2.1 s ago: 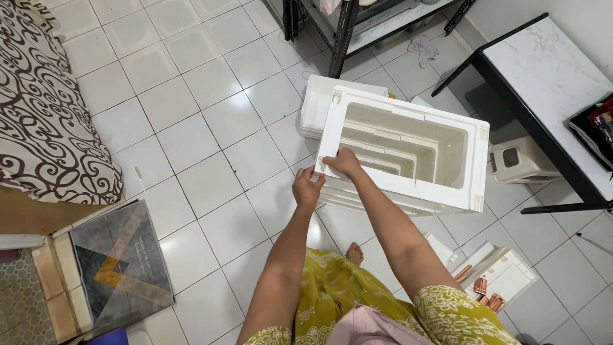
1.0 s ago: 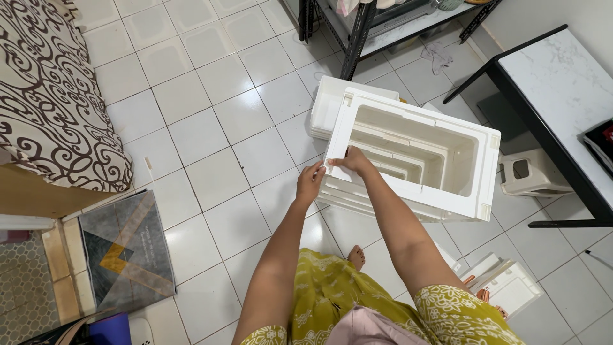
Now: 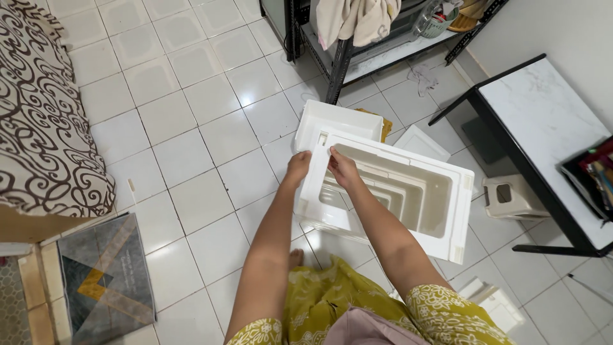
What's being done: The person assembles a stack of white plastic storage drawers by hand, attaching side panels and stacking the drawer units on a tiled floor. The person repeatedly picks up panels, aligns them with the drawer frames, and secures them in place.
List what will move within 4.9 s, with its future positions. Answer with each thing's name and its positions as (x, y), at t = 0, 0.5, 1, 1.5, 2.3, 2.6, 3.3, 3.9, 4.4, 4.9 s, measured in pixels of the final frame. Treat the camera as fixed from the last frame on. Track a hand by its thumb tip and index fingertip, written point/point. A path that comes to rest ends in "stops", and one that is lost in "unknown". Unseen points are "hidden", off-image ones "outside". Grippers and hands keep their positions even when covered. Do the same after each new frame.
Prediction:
white plastic drawer frame stack: (385, 195) (382, 171) (378, 160) (381, 158) (402, 159) (400, 161) (420, 162) (431, 158) (427, 162) (422, 164)
left hand: (309, 153)/(310, 154) (319, 136)/(321, 141) (319, 134)/(319, 141) (328, 123)/(329, 124) (390, 141)/(379, 143) (417, 153)/(408, 148) (418, 154)/(411, 149) (414, 157)/(409, 149) (389, 163)/(397, 148) (387, 163)/(393, 149)
right hand: (333, 147)/(329, 153) (328, 141)/(336, 151) (329, 138)/(326, 144) (325, 139)/(327, 147) (455, 171)/(459, 174) (450, 174)/(444, 178) (443, 159)/(444, 159) (423, 163)/(427, 156) (425, 169)/(426, 157) (423, 170)/(427, 158)

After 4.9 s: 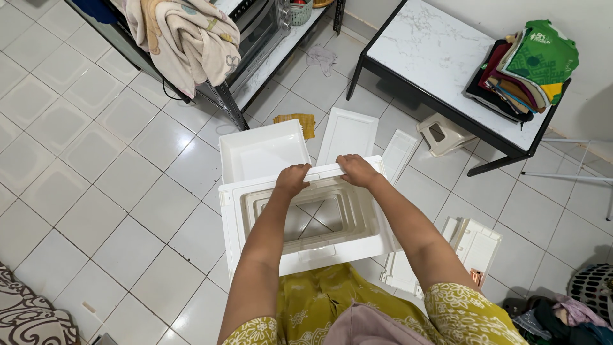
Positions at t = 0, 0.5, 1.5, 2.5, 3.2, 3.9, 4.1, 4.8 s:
white plastic drawer frame stack: (306, 216) (306, 214) (300, 217) (315, 216) (289, 192) stops
left hand: (308, 185)/(307, 169) (311, 186)/(307, 169) (330, 170)/(319, 168) (235, 181)/(231, 185) (282, 203)/(270, 187) (226, 198)/(210, 185) (212, 209)/(195, 195) (201, 221)/(178, 210)
right hand: (343, 176)/(342, 164) (342, 178)/(347, 161) (375, 159)/(379, 158) (270, 183)/(280, 178) (343, 175)/(358, 159) (346, 191)/(371, 172) (345, 187)/(372, 168) (366, 182)/(383, 165)

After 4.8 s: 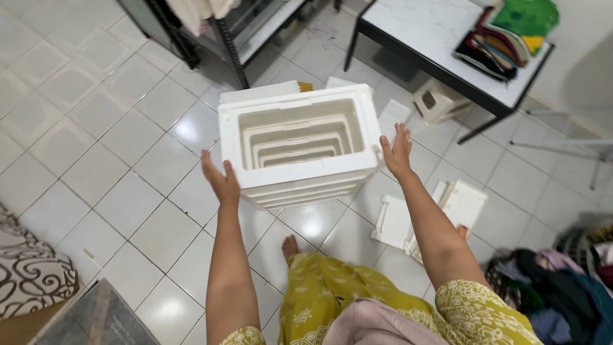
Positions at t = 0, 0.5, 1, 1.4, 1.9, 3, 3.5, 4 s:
white plastic side panel: (394, 221) (394, 221) (394, 221) (394, 221) (391, 230) (394, 213) (428, 213) (464, 200)
white plastic side panel: hidden hidden hidden hidden hidden (378, 208) (400, 209) (418, 205)
left hand: (227, 163)/(206, 151) (347, 191)/(334, 173) (406, 238)/(400, 221) (386, 240)/(381, 233) (376, 230)/(372, 228) (374, 217)/(373, 215) (387, 220)/(383, 213) (401, 223)/(398, 215)
right hand: (382, 139)/(397, 125) (477, 204)/(486, 200) (491, 252)/(492, 249) (444, 254)/(446, 257) (400, 239)/(410, 239) (398, 226)/(399, 223) (431, 227)/(431, 222) (468, 219)/(468, 211)

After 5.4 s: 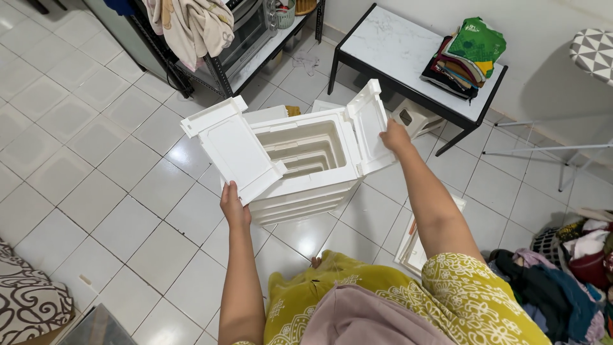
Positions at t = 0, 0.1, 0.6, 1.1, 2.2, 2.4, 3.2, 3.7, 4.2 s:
white plastic side panel: (235, 150) (236, 151) (238, 146) (239, 147) (252, 144) (249, 145) (214, 153) (217, 171) (216, 160)
left hand: (232, 183)/(233, 177) (233, 182)/(234, 175) (232, 176)/(234, 171) (230, 174)/(233, 170) (243, 169)/(243, 167) (242, 172)/(242, 170) (206, 186)/(199, 184) (207, 195)/(200, 191) (208, 181)/(198, 178)
right hand: (381, 135)/(388, 128) (380, 136)/(386, 129) (375, 140)/(378, 132) (378, 138)/(381, 129) (353, 116)/(379, 97) (355, 64)/(381, 43) (349, 94)/(366, 78) (281, 141)/(289, 128) (284, 150)/(292, 139)

